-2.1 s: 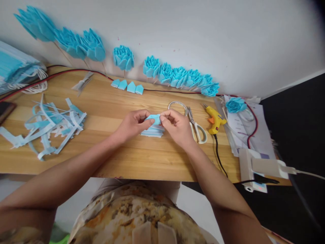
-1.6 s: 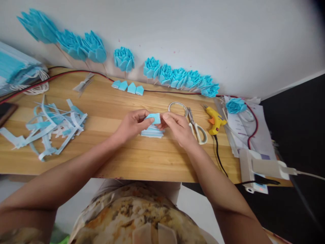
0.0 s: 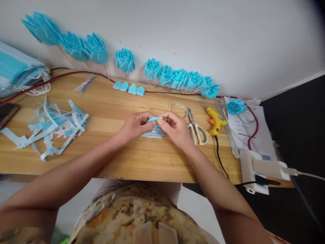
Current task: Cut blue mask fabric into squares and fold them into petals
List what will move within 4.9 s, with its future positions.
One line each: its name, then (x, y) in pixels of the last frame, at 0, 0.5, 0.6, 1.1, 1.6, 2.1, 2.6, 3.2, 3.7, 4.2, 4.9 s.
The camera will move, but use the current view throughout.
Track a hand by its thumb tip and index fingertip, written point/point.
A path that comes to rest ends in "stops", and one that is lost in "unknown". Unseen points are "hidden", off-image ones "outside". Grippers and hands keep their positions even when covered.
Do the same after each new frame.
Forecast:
right hand: (157, 121)/(158, 123) (159, 120)/(161, 125) (161, 119)/(162, 124) (160, 119)/(162, 123) (160, 118)/(161, 123) (159, 121)/(159, 124) (161, 119)/(160, 124) (161, 120)/(159, 124) (159, 122)/(160, 126) (160, 122)/(161, 125) (205, 108)/(200, 106)

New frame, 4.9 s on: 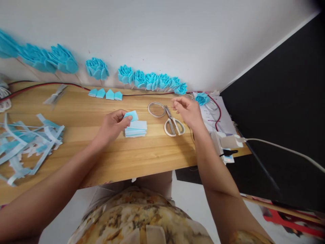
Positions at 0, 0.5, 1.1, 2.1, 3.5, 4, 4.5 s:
small folded blue fabric piece: (132, 116) (131, 115) (117, 109) (129, 124) (132, 122) (128, 117) (117, 105)
thin white tape roll: (157, 110) (154, 110) (137, 112) (136, 112) (135, 110) (132, 107) (126, 99)
white-handled scissors: (172, 122) (172, 122) (172, 122) (172, 122) (172, 122) (171, 121) (168, 111)
left hand: (134, 118)/(128, 123) (133, 117)/(129, 121) (120, 109)/(124, 111) (134, 125)/(128, 129) (134, 124)/(132, 128) (130, 119)/(127, 123) (118, 106)/(114, 113)
right hand: (175, 103)/(172, 102) (159, 115)/(157, 116) (152, 107)/(150, 112) (148, 113)/(142, 111) (158, 112)/(155, 114) (170, 124)/(173, 122) (164, 117)/(162, 102)

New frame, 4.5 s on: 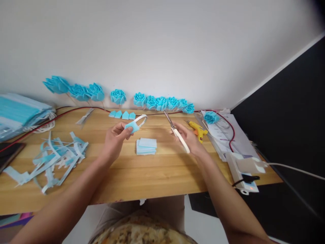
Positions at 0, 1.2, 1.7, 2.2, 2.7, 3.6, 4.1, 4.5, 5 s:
small folded blue fabric piece: (132, 127) (141, 135) (144, 140) (144, 147) (143, 141) (138, 134) (141, 135) stops
thin white tape roll: (140, 121) (144, 127) (146, 130) (150, 133) (150, 132) (140, 124) (143, 125) stops
white-handled scissors: (176, 131) (159, 132) (170, 130) (170, 132) (173, 130) (164, 133) stops
left hand: (133, 127)/(129, 133) (141, 136)/(138, 140) (144, 141)/(141, 145) (148, 146)/(147, 149) (143, 142)/(141, 146) (138, 135)/(136, 140) (141, 137)/(140, 141) stops
right hand: (172, 137)/(170, 123) (155, 138)/(157, 126) (162, 132)/(166, 123) (163, 135)/(165, 125) (162, 133)/(165, 123) (159, 136)/(159, 128) stops

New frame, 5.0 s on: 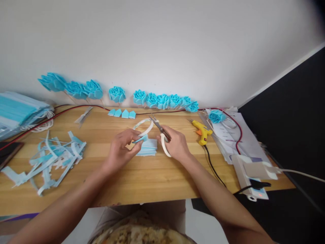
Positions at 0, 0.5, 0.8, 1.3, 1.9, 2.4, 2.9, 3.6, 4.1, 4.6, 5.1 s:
small folded blue fabric piece: (142, 138) (141, 137) (137, 133) (131, 133) (132, 127) (135, 129) (137, 131) (142, 137) stops
thin white tape roll: (143, 127) (144, 128) (140, 129) (147, 134) (168, 123) stops
white-handled scissors: (162, 134) (163, 135) (168, 132) (170, 150) stops
left hand: (141, 141)/(140, 144) (141, 139)/(138, 144) (138, 135)/(135, 140) (133, 134)/(129, 138) (134, 127)/(133, 130) (136, 129)/(134, 133) (139, 132)/(134, 137) (144, 138)/(138, 142) stops
right hand: (159, 137)/(158, 128) (159, 136)/(158, 128) (161, 134)/(163, 125) (168, 132)/(159, 130) (172, 128)/(168, 127) (163, 136)/(161, 135) (164, 135)/(162, 136) (152, 135)/(148, 135) (149, 139)/(143, 138) stops

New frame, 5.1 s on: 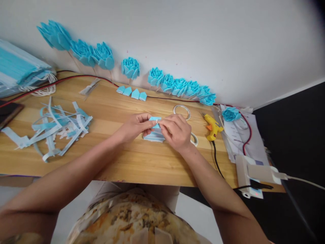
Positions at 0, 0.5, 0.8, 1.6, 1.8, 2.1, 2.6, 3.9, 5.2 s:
left hand: (159, 123)/(152, 128) (156, 123)/(153, 125) (158, 122)/(151, 126) (159, 120)/(152, 126) (162, 126)/(156, 128) (158, 127)/(152, 130) (159, 124)/(152, 127) (159, 123)/(154, 130) (161, 128)/(156, 135)
right hand: (162, 125)/(157, 123) (163, 125)/(157, 123) (161, 126)/(155, 125) (160, 127)/(159, 115) (161, 124)/(161, 114) (161, 125)/(159, 115) (179, 114)/(174, 109) (174, 120)/(172, 122) (169, 128)/(161, 127)

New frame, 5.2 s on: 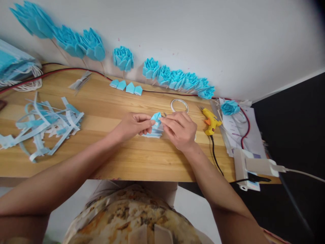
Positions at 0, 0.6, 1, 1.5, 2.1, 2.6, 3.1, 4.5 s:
small folded blue fabric piece: (157, 120) (155, 122) (158, 117) (159, 121) (159, 126) (154, 112) (151, 116) (159, 123)
left hand: (157, 123)/(151, 130) (156, 121)/(150, 127) (156, 120)/(153, 126) (156, 123)/(152, 127) (157, 128)/(152, 131) (155, 117)/(150, 120) (154, 116)/(149, 119) (157, 124)/(151, 128)
right hand: (165, 123)/(157, 122) (162, 125)/(154, 123) (167, 116)/(163, 105) (159, 124)/(156, 109) (159, 117)/(154, 107) (154, 119)/(153, 103) (154, 123)/(152, 106) (156, 118)/(155, 107)

